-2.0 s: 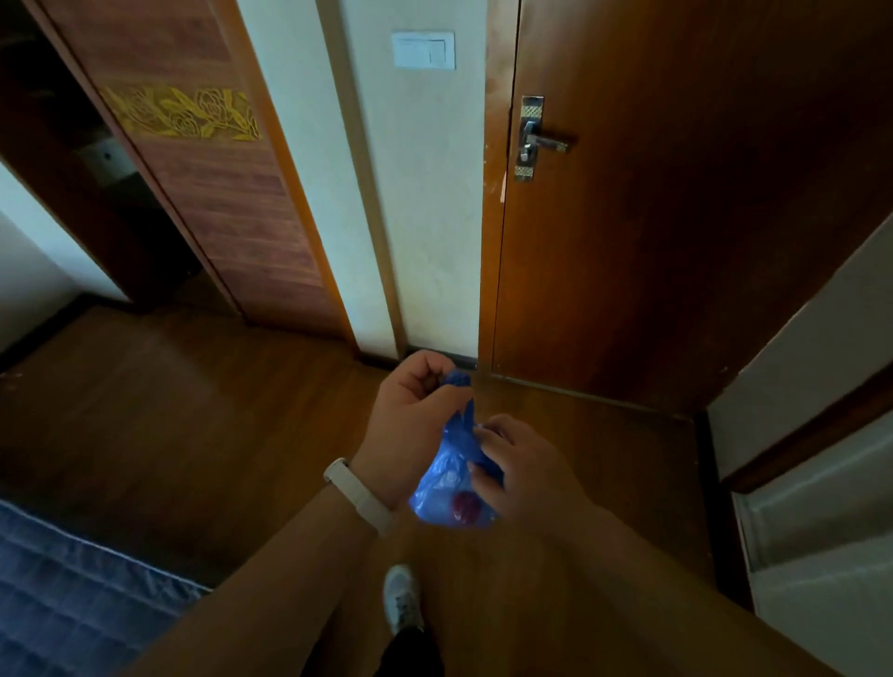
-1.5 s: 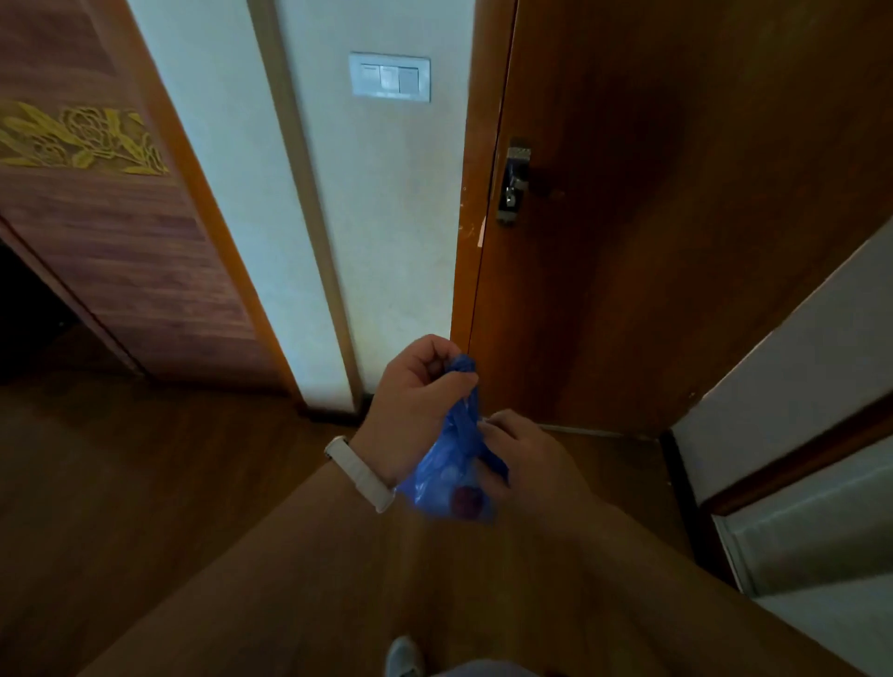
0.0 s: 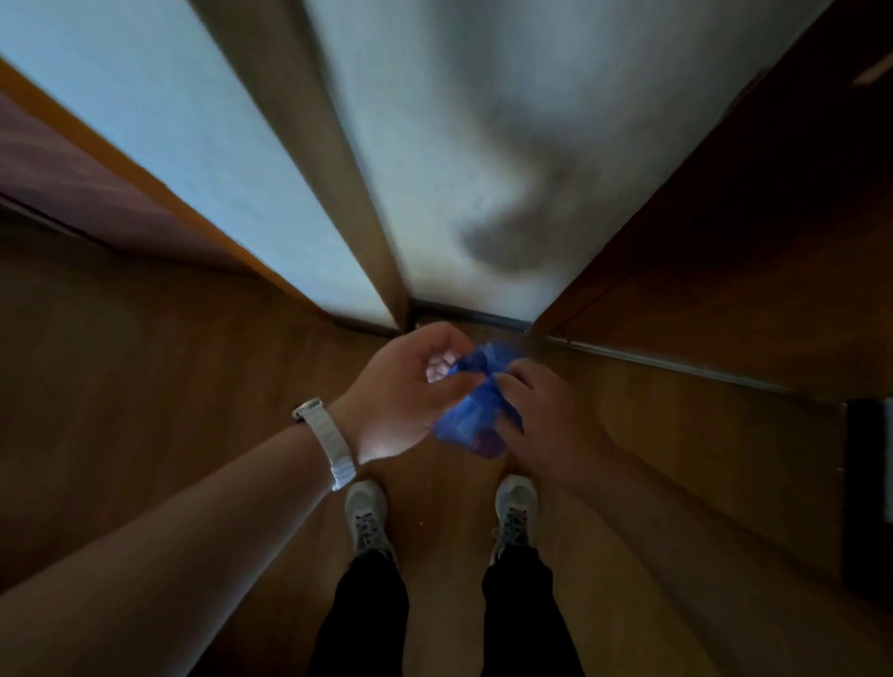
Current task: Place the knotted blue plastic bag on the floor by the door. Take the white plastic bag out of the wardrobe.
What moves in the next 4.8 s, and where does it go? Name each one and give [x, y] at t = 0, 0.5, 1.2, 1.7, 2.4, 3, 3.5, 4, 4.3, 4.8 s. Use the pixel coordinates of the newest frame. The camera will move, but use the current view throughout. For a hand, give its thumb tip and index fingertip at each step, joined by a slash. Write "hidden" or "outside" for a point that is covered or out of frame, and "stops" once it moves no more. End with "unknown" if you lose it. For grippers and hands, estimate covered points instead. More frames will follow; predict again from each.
knotted blue plastic bag: [474, 408] [459, 395] [462, 359] [464, 395] [464, 395] [464, 395] [464, 395] hidden hidden hidden
left hand: [477, 375]/[474, 366] [466, 374]/[462, 369] [450, 341]/[451, 334] [434, 348]/[430, 322] [551, 277]/[523, 195] [751, 323]/[693, 175] unknown
right hand: [498, 408]/[494, 388] [471, 399]/[465, 382] [478, 370]/[479, 351] [485, 356]/[494, 338] [684, 298]/[684, 253] outside unknown

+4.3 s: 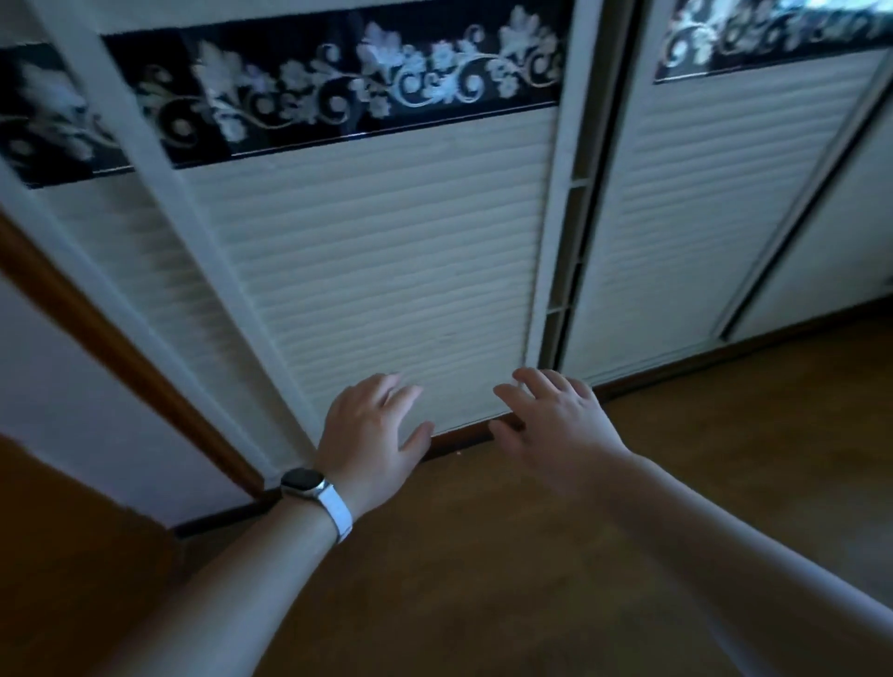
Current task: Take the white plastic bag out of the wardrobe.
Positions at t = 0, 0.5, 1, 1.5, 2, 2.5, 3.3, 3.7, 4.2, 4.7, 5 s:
white sliding wardrobe door with black floral band: [834, 244] [834, 244] [834, 244] [834, 244] [834, 244] [834, 244] [834, 244] [834, 244] [834, 244] [834, 244] outside
left hand: [427, 422]/[414, 394] [519, 313]/[522, 301] [609, 284]/[617, 273] [820, 256]/[819, 249] outside outside outside outside outside outside outside
right hand: [495, 423]/[496, 389] [560, 339]/[567, 317] [647, 310]/[666, 292] [890, 268]/[892, 271] outside outside outside outside outside outside outside

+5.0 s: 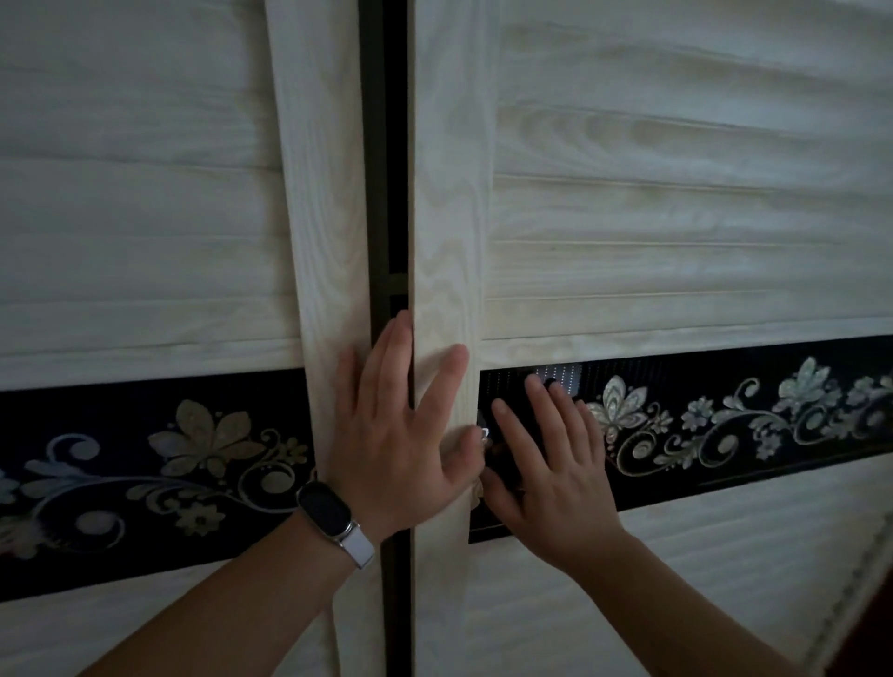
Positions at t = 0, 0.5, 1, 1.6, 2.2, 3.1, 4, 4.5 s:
white sliding wardrobe door with black floral band: [656, 349] [687, 355] [754, 348] [802, 348] [861, 375] [867, 484] stops
white plastic bag with red print: hidden hidden [494, 430] [494, 430] [494, 430] [494, 430] [494, 430] [508, 450]
left hand: [474, 416]/[452, 340] [575, 407]/[567, 342] [689, 390]/[689, 332] [755, 390]/[760, 331] [743, 422]/[749, 360] [511, 576]/[496, 535] [509, 545]/[494, 548] [509, 545]/[500, 560]
right hand: [485, 458]/[503, 394] [571, 439]/[594, 382] [679, 422]/[704, 369] [748, 411]/[771, 362] [782, 426]/[777, 393] [589, 572]/[585, 539] [559, 544]/[562, 523] [573, 554]/[578, 560]

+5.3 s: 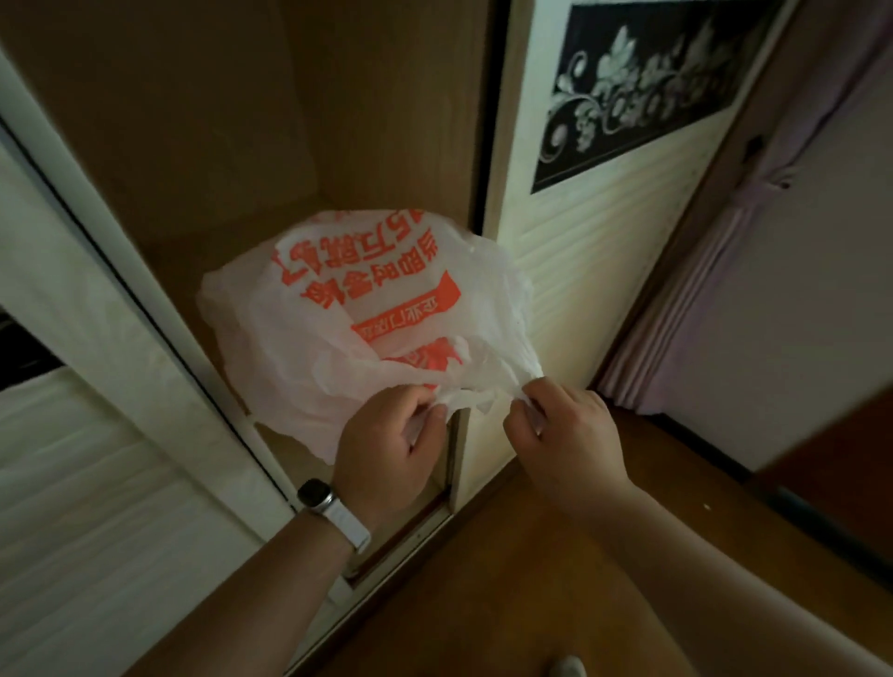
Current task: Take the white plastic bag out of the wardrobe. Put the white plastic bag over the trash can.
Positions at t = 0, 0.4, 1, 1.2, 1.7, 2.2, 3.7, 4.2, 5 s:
white plastic bag with red print: [370, 318] [546, 433] outside outside hidden outside hidden hidden hidden
left hand: [441, 403]/[438, 413] [636, 485]/[621, 500] outside outside outside outside unknown
right hand: [522, 405]/[527, 423] [728, 500]/[726, 506] outside outside outside outside unknown

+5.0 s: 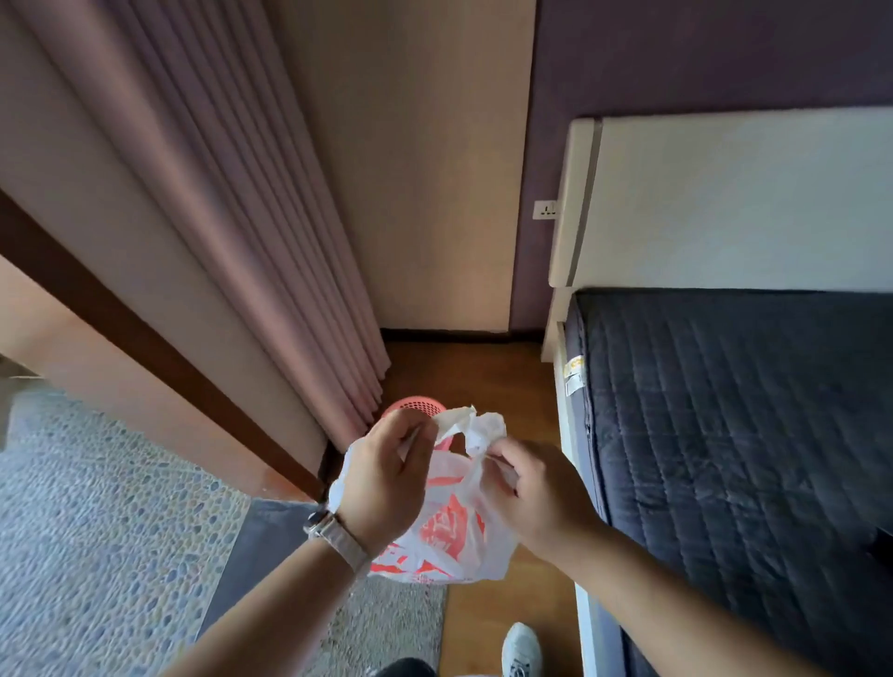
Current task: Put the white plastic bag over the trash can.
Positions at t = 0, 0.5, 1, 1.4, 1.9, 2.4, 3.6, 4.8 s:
white plastic bag with red print: [444, 519] [468, 371] [440, 262] [417, 220] [412, 186] [403, 212] [344, 254] [392, 361]
left hand: [428, 424]/[430, 434] [452, 321]/[454, 327] [431, 212]/[433, 217] [407, 201]/[412, 202] [404, 191]/[400, 191] [376, 209]/[383, 206] [346, 196]/[340, 198] [379, 378]/[380, 380]
right hand: [478, 461]/[480, 462] [484, 323]/[488, 331] [452, 218]/[454, 228] [412, 201]/[415, 210] [400, 178]/[398, 190] [406, 233]/[377, 208] [363, 265]/[347, 267] [387, 354]/[385, 352]

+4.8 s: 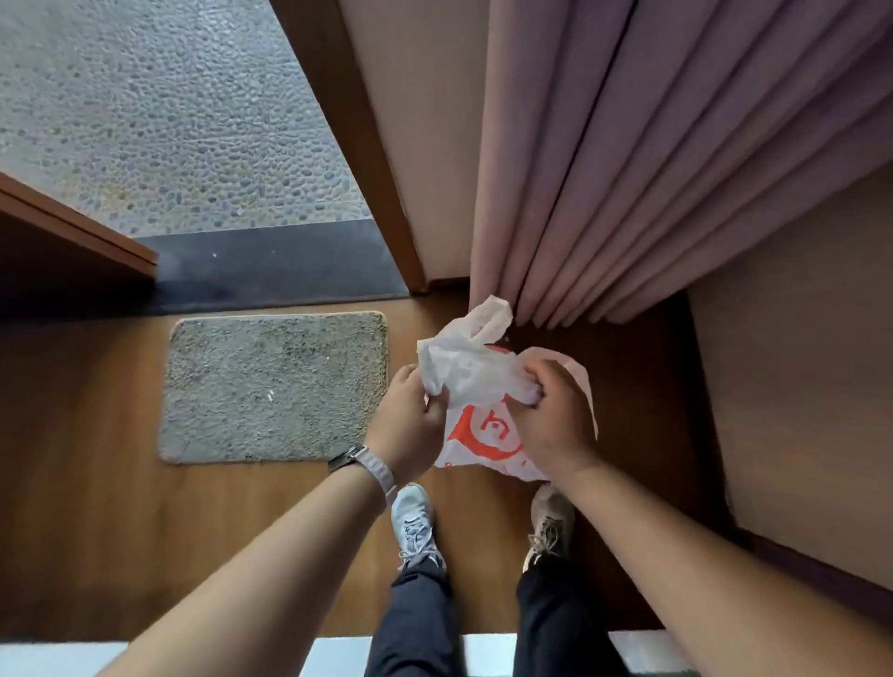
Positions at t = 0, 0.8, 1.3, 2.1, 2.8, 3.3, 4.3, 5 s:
white plastic bag with red print: [491, 398] [462, 382] [467, 385] [491, 377] [476, 384] [491, 393] [480, 405] [489, 409]
left hand: [442, 381]/[450, 380] [450, 386]/[444, 372] [472, 391]/[474, 380] [524, 402]/[526, 409] [443, 412]/[423, 377] [469, 417]/[473, 409] [432, 414]/[427, 419] [460, 447]/[453, 441]
right hand: [503, 385]/[508, 379] [475, 391]/[482, 379] [503, 396]/[506, 390] [533, 400]/[536, 395] [516, 400]/[520, 399] [514, 396]/[516, 395] [519, 416]/[523, 419] [509, 455]/[509, 453]

